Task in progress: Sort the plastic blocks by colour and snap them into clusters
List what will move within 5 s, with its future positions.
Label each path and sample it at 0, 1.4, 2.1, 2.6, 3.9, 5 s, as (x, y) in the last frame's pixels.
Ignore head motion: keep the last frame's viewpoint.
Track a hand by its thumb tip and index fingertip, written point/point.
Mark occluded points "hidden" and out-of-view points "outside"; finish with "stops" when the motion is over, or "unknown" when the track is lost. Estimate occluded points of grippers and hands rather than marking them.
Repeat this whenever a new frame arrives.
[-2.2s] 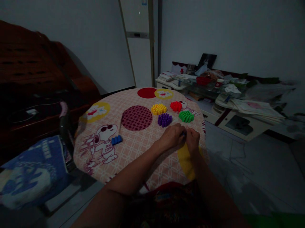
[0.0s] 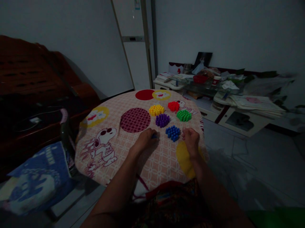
blue plastic block: (154, 136) hidden hidden (163, 121) (165, 133) hidden
left hand: (157, 139)/(156, 136) (174, 130)/(176, 128) (182, 138)/(183, 136) (164, 125)/(163, 123) (165, 138)/(165, 132) (162, 134)/(163, 130)
right hand: (184, 129)/(183, 135) (186, 133)/(187, 134) (184, 134)/(186, 134) (183, 135)/(183, 133) (180, 138)/(179, 137) (183, 137)/(182, 131)

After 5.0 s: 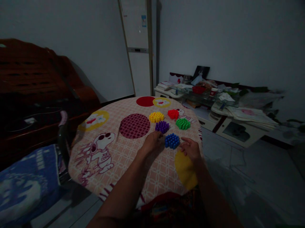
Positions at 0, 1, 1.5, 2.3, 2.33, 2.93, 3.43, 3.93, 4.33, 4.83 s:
purple block cluster: (162, 127) (141, 119) (136, 118) (132, 116) (132, 116) hidden hidden hidden hidden hidden
green block cluster: (183, 124) (151, 125) (139, 127) (139, 127) (139, 127) hidden hidden hidden hidden hidden
yellow block cluster: (156, 117) (156, 117) (156, 117) (140, 129) (140, 129) hidden hidden hidden hidden hidden
red block cluster: (173, 114) (173, 114) (170, 114) (139, 123) (138, 123) hidden hidden hidden hidden hidden
left hand: (161, 141)/(162, 137) (141, 130)/(141, 123) (128, 114)/(126, 112) (130, 118)/(129, 116) (131, 117)/(130, 115) (157, 130)/(160, 121) (138, 134)/(144, 124) (119, 129)/(114, 120) (126, 134)/(122, 123) (144, 123)/(145, 112)
right hand: (182, 145)/(181, 139) (150, 123)/(149, 120) (169, 106)/(171, 103) (139, 122)/(135, 119) (139, 122)/(135, 119) (169, 113)/(171, 114) (151, 120)/(150, 121) unknown

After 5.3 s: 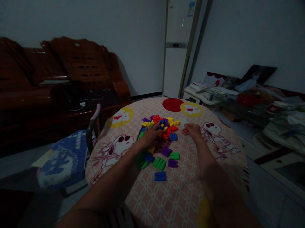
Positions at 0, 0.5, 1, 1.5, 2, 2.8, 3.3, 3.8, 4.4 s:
yellow plastic block: hidden hidden hidden hidden hidden (175, 124) (190, 125) stops
yellow plastic block: hidden hidden hidden hidden hidden hidden (173, 127) (178, 125) (173, 121)
left hand: (156, 141)/(164, 132) (160, 122)/(161, 121) (148, 114)/(150, 111) (149, 115)/(150, 113) (161, 122)/(163, 118) (170, 125)/(171, 121) (172, 129)/(175, 124) (176, 126)/(177, 123) (174, 120)/(171, 119)
right hand: (185, 126)/(184, 126) (184, 126)/(184, 126) (180, 124)/(180, 120) (167, 123)/(164, 120) (176, 125)/(173, 121) (177, 124)/(176, 124) (191, 125)/(191, 126) (185, 119)/(183, 122) (174, 125)/(171, 121)

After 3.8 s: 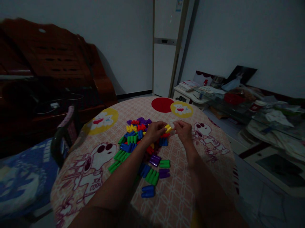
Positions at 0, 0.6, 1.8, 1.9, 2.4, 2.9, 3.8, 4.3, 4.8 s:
yellow plastic block: (168, 128) (162, 124) (182, 128) (182, 128) hidden hidden hidden hidden hidden
yellow plastic block: hidden hidden (156, 131) (156, 131) (158, 130) (165, 128) (179, 129) (179, 130) hidden
yellow plastic block: hidden hidden hidden hidden (133, 129) (133, 129) (129, 129) (136, 126) (160, 124)
left hand: (166, 129)/(167, 126) (163, 123)/(160, 122) (140, 118)/(140, 115) (143, 120)/(145, 117) (155, 130)/(159, 127) (162, 129)/(165, 125) (126, 124)/(126, 125) (134, 128)/(135, 124) (158, 127)/(159, 122)
right hand: (175, 122)/(173, 125) (163, 129)/(161, 124) (183, 129)/(181, 129) (182, 129)/(182, 128) (184, 123)/(182, 124) (167, 129)/(166, 130) (179, 127)/(180, 127) (179, 125)/(179, 128) (170, 123)/(171, 129)

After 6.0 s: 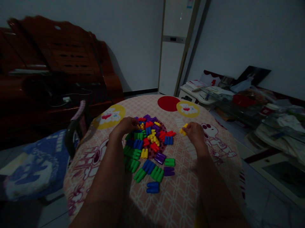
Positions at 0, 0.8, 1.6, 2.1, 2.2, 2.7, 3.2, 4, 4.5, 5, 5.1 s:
yellow plastic block: (141, 126) (147, 118) (188, 127) (193, 131) (192, 131) (191, 130) (191, 130) (192, 130) (191, 129) stops
left hand: (137, 128)/(139, 126) (143, 118)/(147, 116) (168, 124)/(171, 121) (143, 123)/(144, 121) (142, 125)/(144, 122) (142, 129)/(143, 126) (139, 131)/(141, 129) stops
right hand: (183, 128)/(186, 129) (187, 121)/(187, 123) (190, 127)/(189, 126) (197, 131)/(196, 130) (196, 131)/(194, 130) (195, 131)/(192, 130) (195, 132)/(192, 129) (192, 135)/(191, 129) unknown

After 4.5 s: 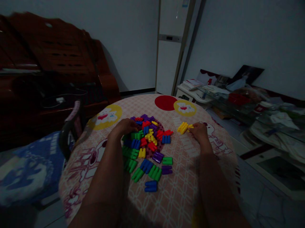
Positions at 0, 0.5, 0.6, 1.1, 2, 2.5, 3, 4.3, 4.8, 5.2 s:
yellow plastic block: hidden hidden hidden (135, 128) (163, 125) (172, 132) (187, 131) hidden hidden hidden
yellow plastic block: hidden hidden hidden hidden hidden hidden hidden (161, 134) (191, 132) (190, 130)
left hand: (136, 131)/(138, 129) (136, 131)/(138, 128) (136, 131)/(138, 128) (136, 130)/(138, 128) (163, 128)/(164, 121) (165, 129)/(170, 120) (149, 123)/(151, 116) (147, 130)/(150, 129) stops

